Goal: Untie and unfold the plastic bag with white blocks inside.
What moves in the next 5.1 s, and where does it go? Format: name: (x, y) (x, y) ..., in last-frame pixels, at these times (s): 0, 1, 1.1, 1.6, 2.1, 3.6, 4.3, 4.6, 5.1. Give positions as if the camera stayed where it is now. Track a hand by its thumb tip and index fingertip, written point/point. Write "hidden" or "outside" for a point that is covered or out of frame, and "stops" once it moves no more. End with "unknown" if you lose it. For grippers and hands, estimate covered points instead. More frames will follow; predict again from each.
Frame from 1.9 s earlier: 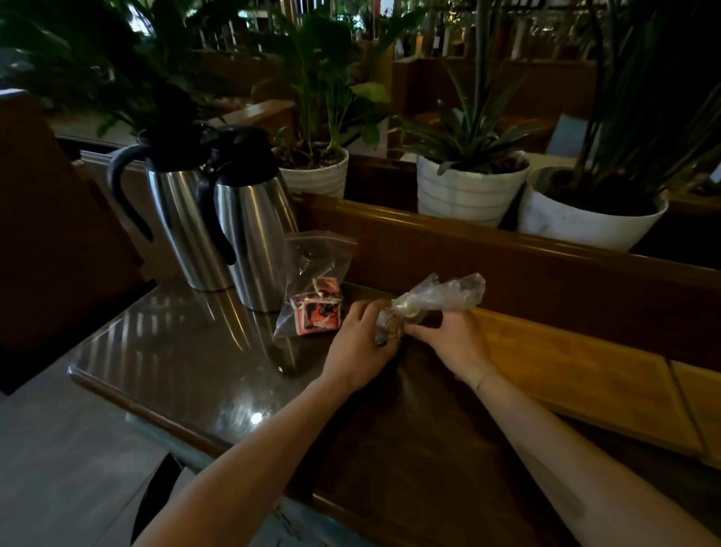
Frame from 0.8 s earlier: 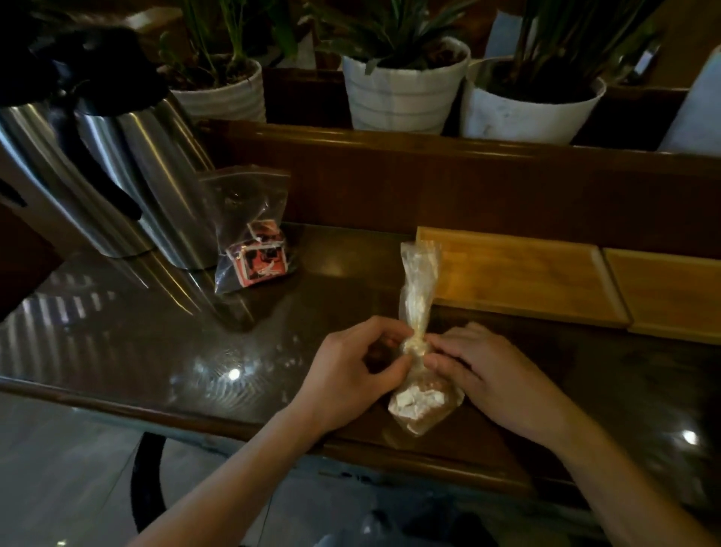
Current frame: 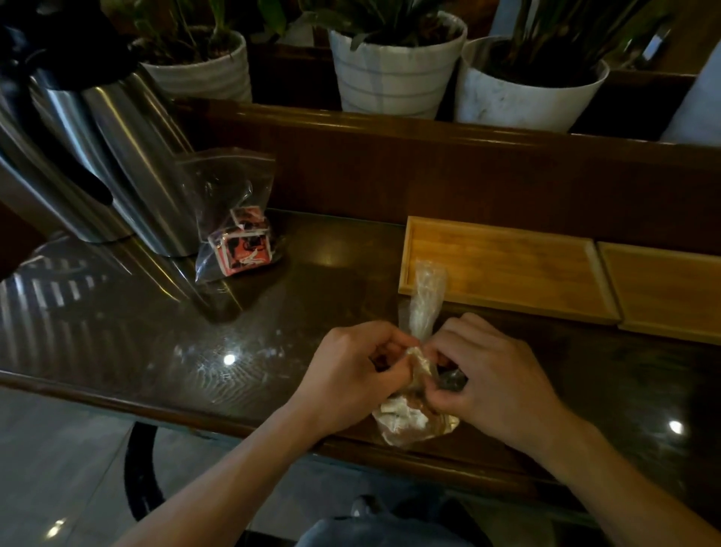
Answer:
long clear plastic bag: (419, 359) (423, 369) (429, 368) (425, 387) (433, 397) (460, 307) (422, 310) (440, 261) (501, 247)
bunch of white blocks: (410, 417) (422, 431) (431, 425) (433, 423) (439, 442) (431, 455) (421, 416) (435, 380) (505, 367)
left hand: (413, 360)/(419, 345) (423, 357)/(416, 343) (431, 352)/(415, 347) (407, 345)/(404, 334) (406, 349)/(402, 335) (458, 384)/(460, 373) (440, 375)/(446, 349) (393, 331)/(396, 327) (408, 280)/(420, 280)
right hand: (420, 387)/(426, 373) (435, 395)/(435, 376) (422, 389)/(433, 371) (434, 393)/(433, 382) (458, 393)/(450, 390) (515, 197)/(497, 181) (444, 370)/(432, 347) (509, 342)/(489, 333) (598, 327)/(593, 306)

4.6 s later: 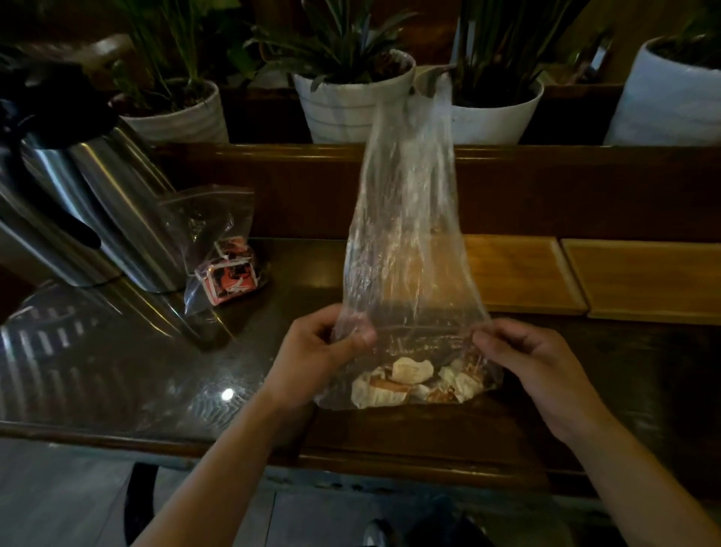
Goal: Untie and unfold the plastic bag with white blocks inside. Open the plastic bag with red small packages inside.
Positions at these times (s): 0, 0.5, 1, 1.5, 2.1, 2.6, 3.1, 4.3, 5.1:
long clear plastic bag: (410, 271) (468, 250) (491, 227) (485, 220) stops
small clear zip bag: (215, 247) (215, 247) (215, 247) (215, 247) (215, 247) (215, 247) (225, 249) (296, 264) (301, 271)
bunch of small red packets: (230, 274) (230, 274) (230, 274) (230, 274) (230, 274) (230, 274) (242, 278) (311, 288) (323, 277)
bunch of white blocks: (417, 382) (485, 360) (507, 321) (495, 322) stops
left hand: (371, 339)/(375, 335) (383, 291)/(394, 290) (412, 264)/(419, 261) (383, 318)/(391, 307) (247, 349)/(261, 328) (199, 257)/(187, 218) (203, 240)/(193, 193) (262, 246)/(247, 222) (285, 290)/(293, 293)
right hand: (479, 338)/(461, 332) (558, 316)/(553, 297) (572, 282)/(571, 275) (589, 331)/(586, 314) (376, 340)/(363, 323) (241, 240)/(240, 198) (220, 209)/(207, 189) (304, 269)/(310, 248) (267, 308)/(293, 268)

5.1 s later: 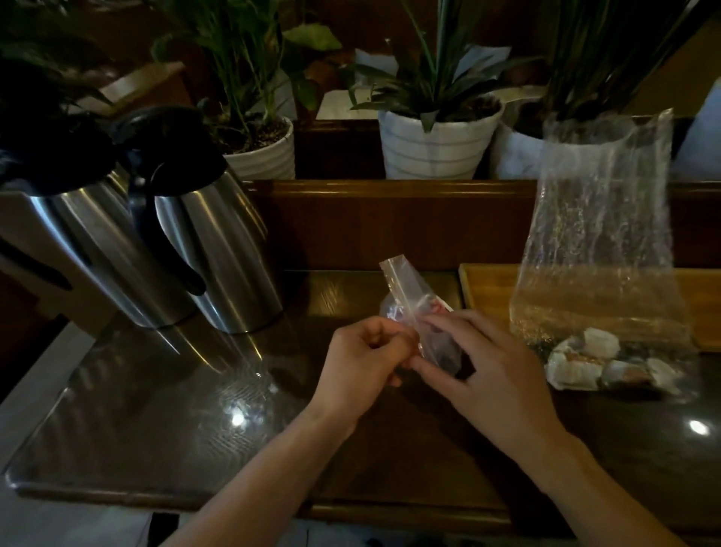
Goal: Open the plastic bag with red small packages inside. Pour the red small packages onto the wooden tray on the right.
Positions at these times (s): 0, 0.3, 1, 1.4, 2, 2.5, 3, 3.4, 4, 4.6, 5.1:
small clear zip bag: (417, 314) (414, 310) (418, 309) (421, 310) (421, 315) (419, 322) (425, 313) (428, 308) (515, 287) outside outside
bunch of small red packets: (426, 316) (425, 315) (421, 340) (424, 338) (424, 337) (419, 339) (421, 341) (419, 343) (472, 331) (638, 310) (700, 295)
left hand: (411, 336)/(419, 339) (420, 335)/(429, 339) (426, 320)/(430, 331) (417, 314)/(417, 330) (372, 291)/(380, 323) (377, 285)/(382, 321) (400, 268)/(401, 303) (402, 327)/(402, 322) (454, 377)/(455, 341) (638, 310)/(610, 312) outside
right hand: (412, 361)/(420, 313) (419, 355)/(414, 319) (421, 327)/(427, 336) (426, 314)/(443, 327) (475, 294)/(493, 316) (484, 305)/(478, 296) (427, 324)/(426, 305) (430, 291)/(428, 285) (549, 220)/(543, 204) outside outside

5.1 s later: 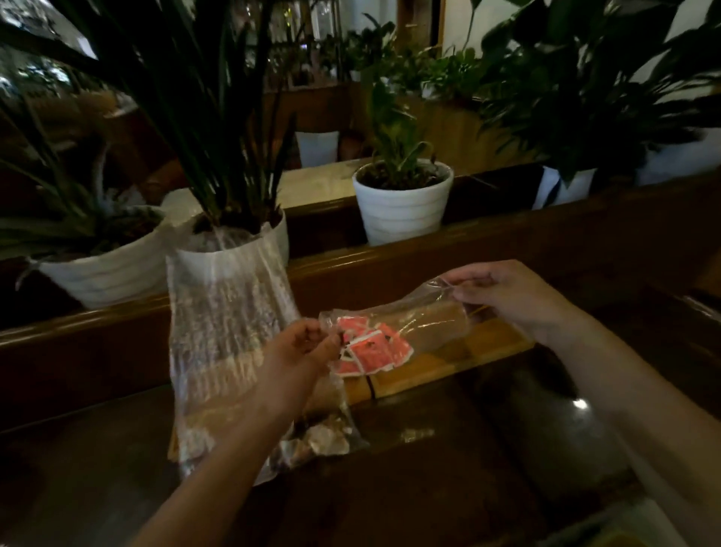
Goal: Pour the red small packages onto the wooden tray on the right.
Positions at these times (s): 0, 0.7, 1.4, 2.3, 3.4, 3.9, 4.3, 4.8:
small clear zip bag: (397, 329) (420, 310) (391, 270) (409, 282) (691, 362) (637, 323) (614, 314) (620, 311)
bunch of small red packets: (370, 347) (386, 326) (413, 319) (420, 339) stops
left hand: (337, 337)/(338, 338) (375, 285)/(376, 285) (384, 216)/(382, 221) (369, 237)/(369, 242) (594, 344)/(592, 347) (565, 321)/(549, 309) (553, 318)/(533, 299) (583, 324)/(568, 303)
right hand: (454, 291)/(439, 281) (463, 308)/(453, 299) (437, 295)/(427, 291) (488, 284)/(479, 283) outside (671, 319)/(661, 302) (645, 299)/(631, 287) (663, 321)/(649, 308)

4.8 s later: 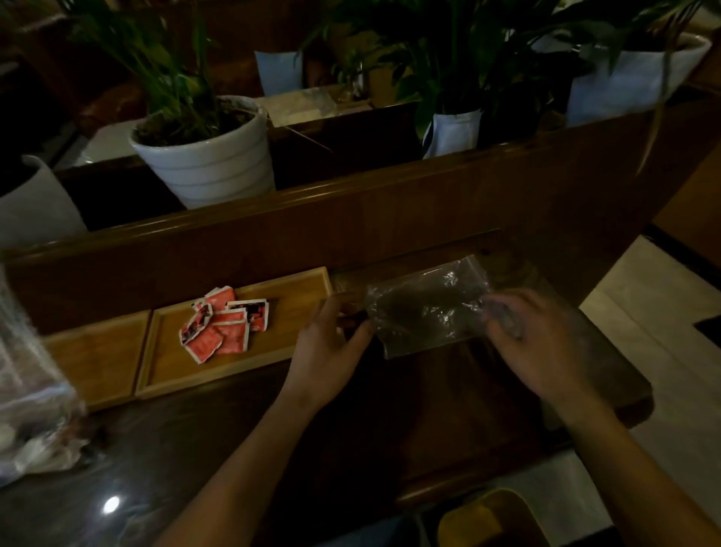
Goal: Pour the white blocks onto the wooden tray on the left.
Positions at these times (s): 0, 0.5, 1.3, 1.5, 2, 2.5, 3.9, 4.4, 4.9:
long clear plastic bag: (25, 389) (25, 389) (25, 389) outside outside outside outside outside outside
small clear zip bag: (429, 306) (413, 315) hidden hidden hidden hidden hidden hidden hidden
bunch of white blocks: (39, 451) (39, 451) (39, 451) (45, 436) (55, 438) outside outside outside outside
left hand: (370, 323)/(366, 295) (245, 470)/(263, 438) outside outside outside outside outside outside outside
right hand: (483, 318)/(481, 298) (355, 432)/(347, 403) (39, 439)/(59, 393) (9, 418)/(45, 351) (7, 387)/(25, 333) outside (27, 372)/outside (68, 378)/(47, 311) (53, 372)/(50, 302)

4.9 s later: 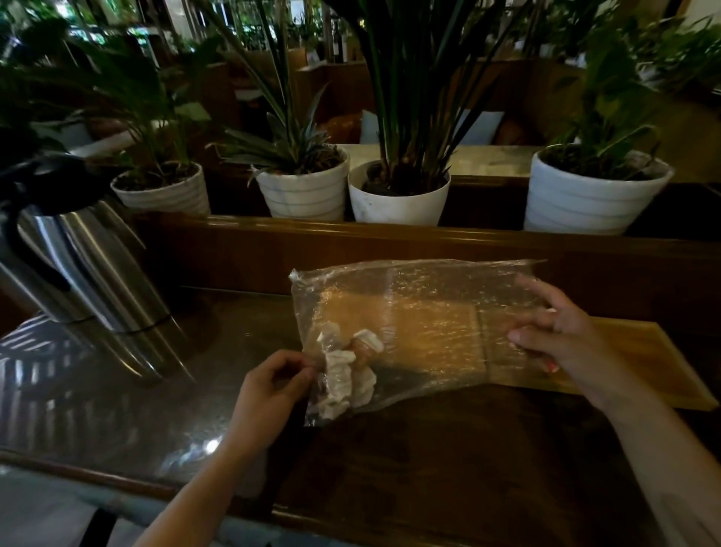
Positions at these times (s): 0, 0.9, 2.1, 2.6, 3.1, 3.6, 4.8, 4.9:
long clear plastic bag: (411, 329) (333, 271) (375, 214) (382, 199) (413, 202) (387, 192) (625, 318) (689, 351)
bunch of white blocks: (345, 368) (271, 282) (372, 295) (378, 313) stops
left hand: (310, 374)/(316, 367) (236, 244)/(240, 233) (311, 97)/(322, 96) (331, 55)/(344, 48) (387, 66)/(394, 59) (338, 49)/(356, 44) (457, 291)/(461, 288) (505, 323)/(509, 321)
right hand: (508, 336)/(512, 279) (423, 302)/(434, 272) (409, 304)/(430, 288) (402, 294)/(422, 280) (398, 303)/(416, 287) (402, 297)/(420, 278) outside outside

